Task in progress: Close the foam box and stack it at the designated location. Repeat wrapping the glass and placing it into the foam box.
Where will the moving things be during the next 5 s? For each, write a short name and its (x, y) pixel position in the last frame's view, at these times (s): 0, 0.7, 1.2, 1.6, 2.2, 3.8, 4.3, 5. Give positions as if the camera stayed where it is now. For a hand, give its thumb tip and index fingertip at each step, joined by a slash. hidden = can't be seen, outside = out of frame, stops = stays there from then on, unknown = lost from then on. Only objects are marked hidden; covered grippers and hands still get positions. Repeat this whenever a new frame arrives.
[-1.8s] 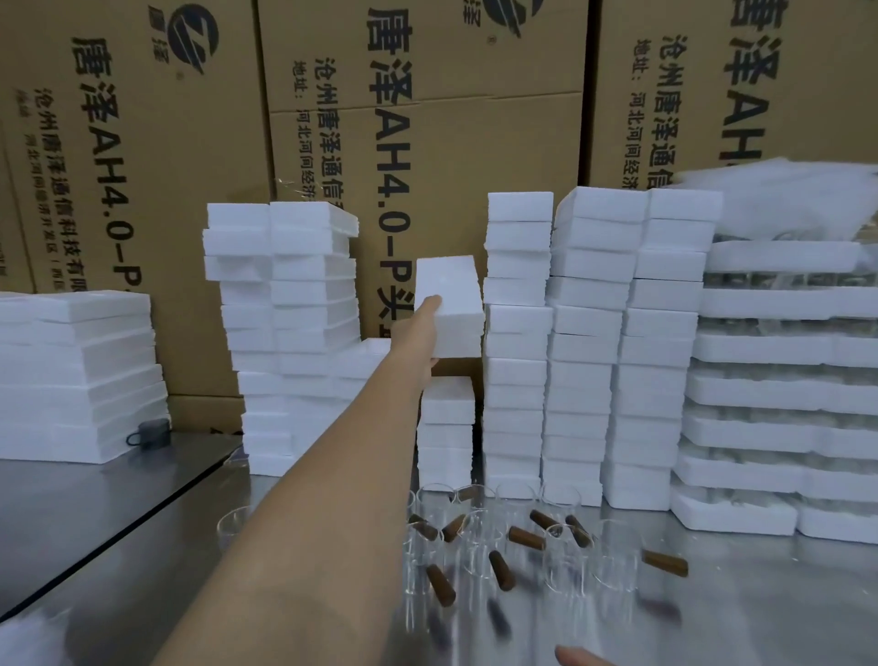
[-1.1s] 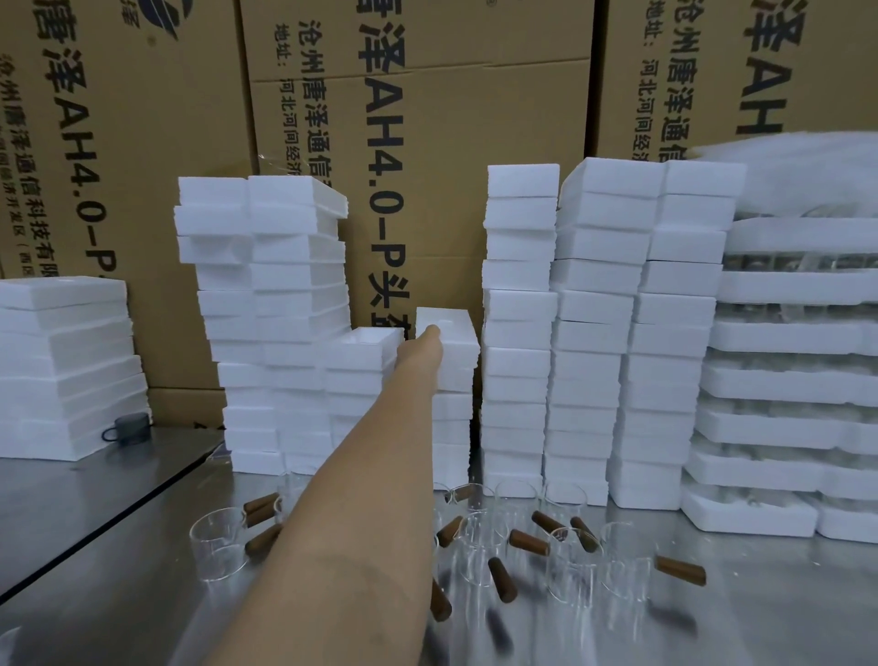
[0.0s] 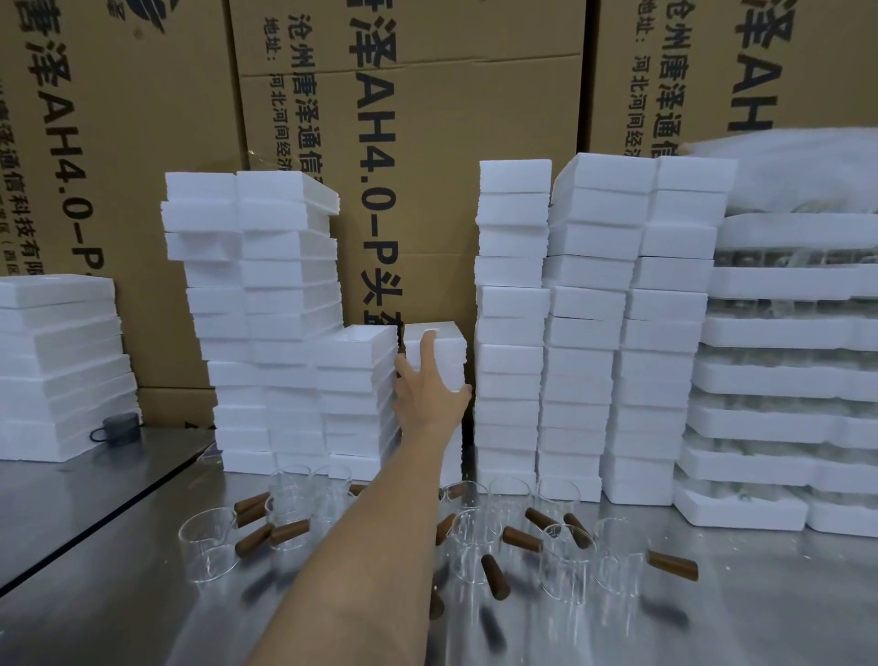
white foam tray: (357, 345) (357, 345) (357, 345) hidden hidden outside stops
white foam tray: (353, 379) (353, 379) hidden hidden hidden outside stops

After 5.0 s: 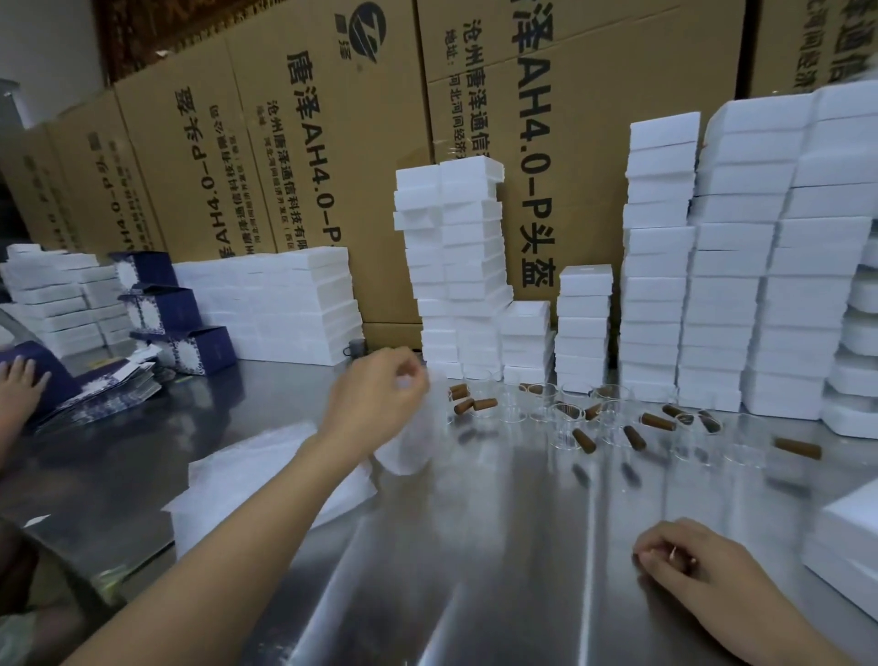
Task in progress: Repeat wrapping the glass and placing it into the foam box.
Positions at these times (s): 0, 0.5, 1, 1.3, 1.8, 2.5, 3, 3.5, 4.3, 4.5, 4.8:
clear bubble wrap bag: (406, 433) (585, 549) (578, 530) (555, 513) (561, 530) (571, 525) (570, 536) (556, 518) (558, 529) stops
glass cup with wooden handle: (748, 439) (748, 439) (748, 439) (751, 438) (759, 438) (764, 435) (785, 491) (706, 390) (607, 427) (598, 421) (590, 413)
left hand: (419, 370)/(418, 382) (601, 462)/(611, 458) (590, 496)/(578, 459) (525, 455)/(531, 438) (516, 467)/(502, 444) (631, 533)/(599, 537) (620, 546)/(595, 550) (609, 503)/(601, 514) (614, 469)/(590, 398) (600, 458)/(589, 395) (597, 450)/(572, 392)
right hand: (644, 568)/(637, 563) (663, 542)/(657, 546) (681, 492)/(669, 483) (757, 471)/(780, 429) (763, 476)/(789, 463) (758, 436)/(757, 466) (770, 488)/(776, 526) (710, 444)/(692, 457) (621, 466)/(607, 480) (616, 460)/(597, 472) (606, 460)/(621, 456)

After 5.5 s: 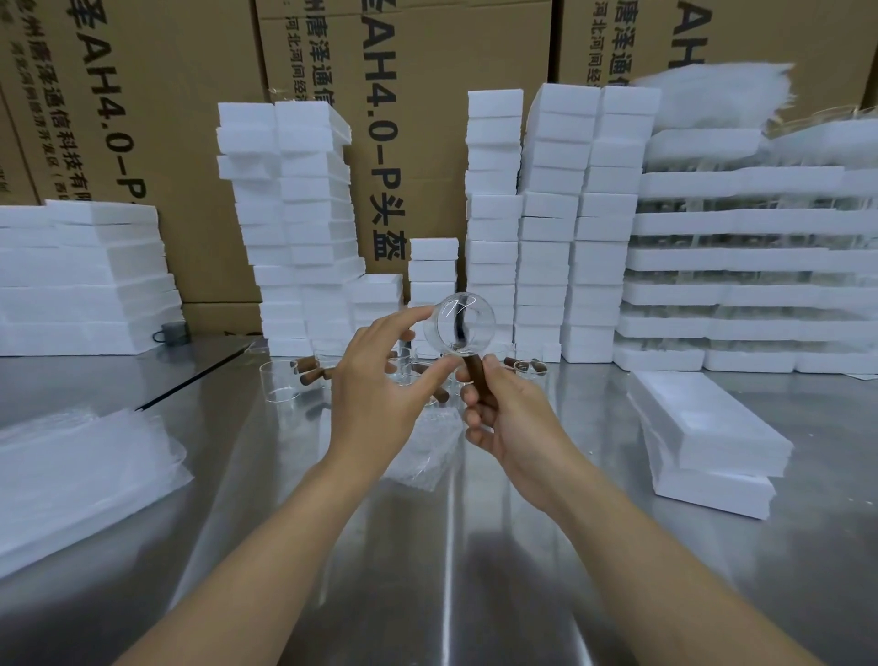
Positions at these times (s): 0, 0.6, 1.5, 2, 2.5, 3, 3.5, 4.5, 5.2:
clear bubble wrap bag: (414, 450) (414, 450) (414, 450) (414, 450) (414, 450) (414, 450) (382, 442) (431, 397) (433, 414)
glass cup with wooden handle: (462, 324) (451, 333) (460, 345) (458, 355) (453, 372) (455, 377) (474, 377) (491, 374) (469, 389)
left hand: (453, 356)/(430, 311) (468, 365)/(428, 305) (441, 355)/(482, 366) (435, 352)/(479, 377) (433, 349)/(461, 388) (403, 352)/(436, 391) (423, 423)/(424, 438) (434, 388)/(441, 392) (447, 397)/(449, 410)
right hand: (483, 354)/(452, 376) (493, 351)/(465, 372) (464, 377)/(488, 324) (467, 387)/(487, 337) (453, 396)/(475, 347) (484, 404)/(482, 428) (503, 401)/(500, 406) (523, 406)/(510, 413) (492, 417)/(486, 429)

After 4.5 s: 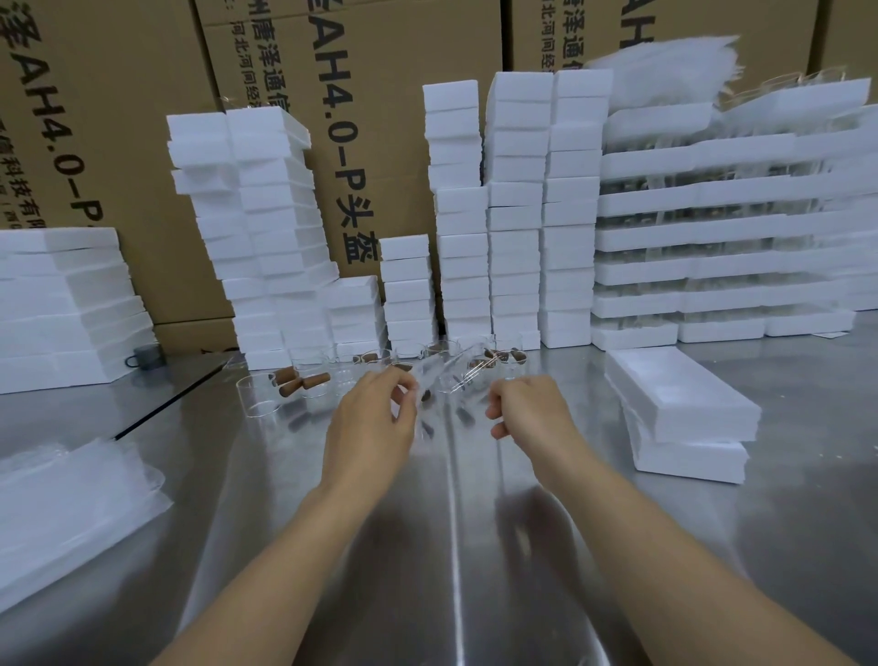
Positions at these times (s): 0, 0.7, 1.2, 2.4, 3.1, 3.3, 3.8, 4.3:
clear bubble wrap bag: (405, 398) (407, 415) (422, 393) (471, 353) (478, 340) (446, 355) (433, 395) (438, 419)
glass cup with wooden handle: (466, 368) (447, 385) (445, 405) (461, 370) (463, 354) (427, 361) (403, 374) (421, 391)
left hand: (411, 388)/(418, 391) (425, 396)/(428, 408) (459, 401)/(467, 404) (477, 421)/(472, 415) (455, 419)/(457, 399) (418, 369)/(392, 324) (442, 390)/(402, 322) (469, 418)/(434, 339)
right hand: (501, 397)/(489, 405) (472, 411)/(467, 423) (470, 409)/(472, 418) (498, 417)/(487, 389) (475, 383)/(461, 362) (456, 395)/(441, 372) (451, 435)/(424, 394) (435, 418)/(424, 409)

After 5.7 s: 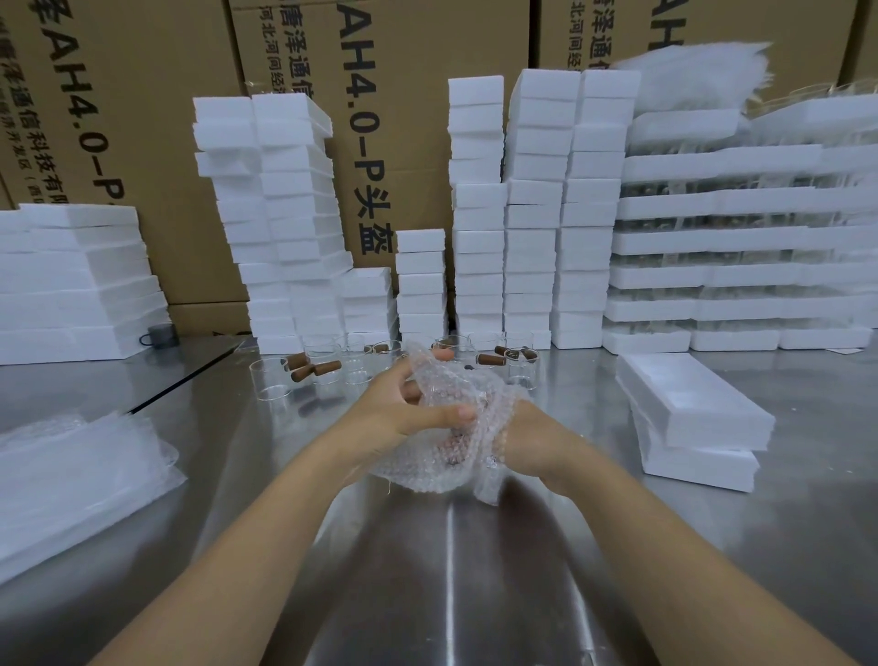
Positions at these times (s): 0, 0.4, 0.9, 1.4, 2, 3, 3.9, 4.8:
clear bubble wrap bag: (446, 428) (431, 401) (433, 401) (434, 400) (450, 383) (465, 405) (451, 399) (440, 390)
glass cup with wooden handle: (436, 391) (412, 376) (408, 374) (409, 372) (422, 378) (446, 401) (434, 385) (426, 391)
left hand: (474, 416)/(456, 356) (443, 372)/(412, 345) (436, 361)/(404, 338) (428, 359)/(399, 337) (439, 376)/(415, 344) (465, 404)/(452, 381) (453, 380)/(451, 360) (446, 382)/(451, 370)
right hand: (484, 435)/(460, 430) (484, 382)/(462, 401) (495, 379)/(500, 391) (461, 434)/(459, 420) (503, 374)/(506, 382) (495, 383)/(498, 353) (475, 357)/(472, 354) (462, 399)/(457, 358)

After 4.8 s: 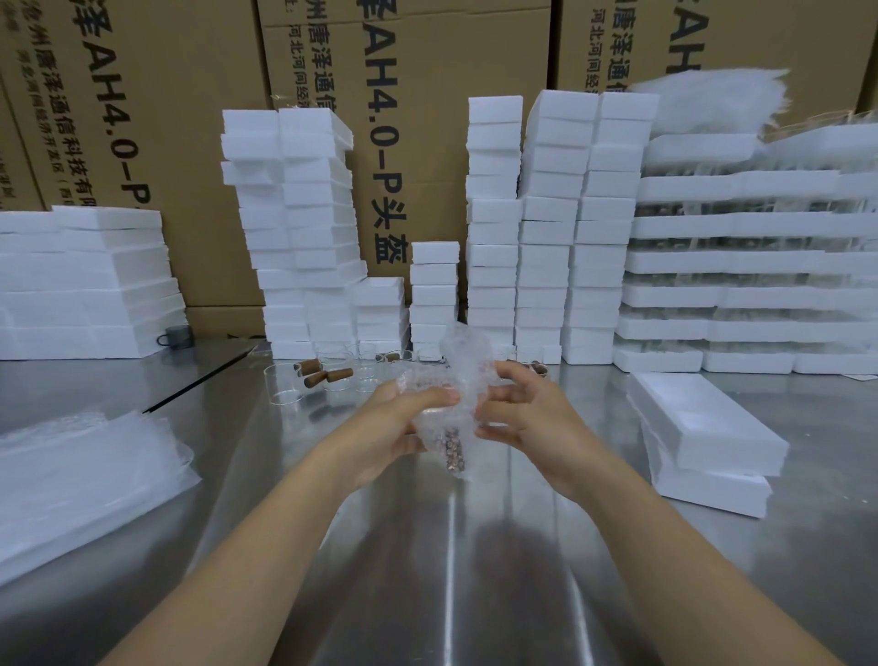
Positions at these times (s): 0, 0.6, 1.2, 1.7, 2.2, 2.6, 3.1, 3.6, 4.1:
white foam tray: (708, 422) (708, 422) (708, 422) (708, 422) (708, 422) (708, 422) (708, 422) (715, 421) (651, 368)
clear bubble wrap bag: (453, 402) (450, 425) (440, 429) (441, 413) (445, 399) (450, 415) (443, 415) (432, 416) (426, 406)
glass cup with wooden handle: (439, 402) (443, 408) (436, 413) (434, 403) (432, 396) (436, 413) (430, 414) (421, 414) (415, 403)
left hand: (459, 395)/(464, 383) (479, 398)/(482, 395) (464, 390)/(472, 393) (464, 368)/(468, 380) (456, 374)/(450, 378) (474, 415)/(451, 396) (466, 413)/(446, 392) (449, 404)/(427, 393) (442, 390)/(419, 383)
right hand: (474, 412)/(471, 371) (475, 422)/(460, 432) (467, 405)/(461, 398) (463, 396)/(455, 380) (476, 412)/(475, 387) (481, 423)/(474, 395) (469, 430)/(460, 401) (622, 416)/(615, 378) (639, 391)/(606, 352)

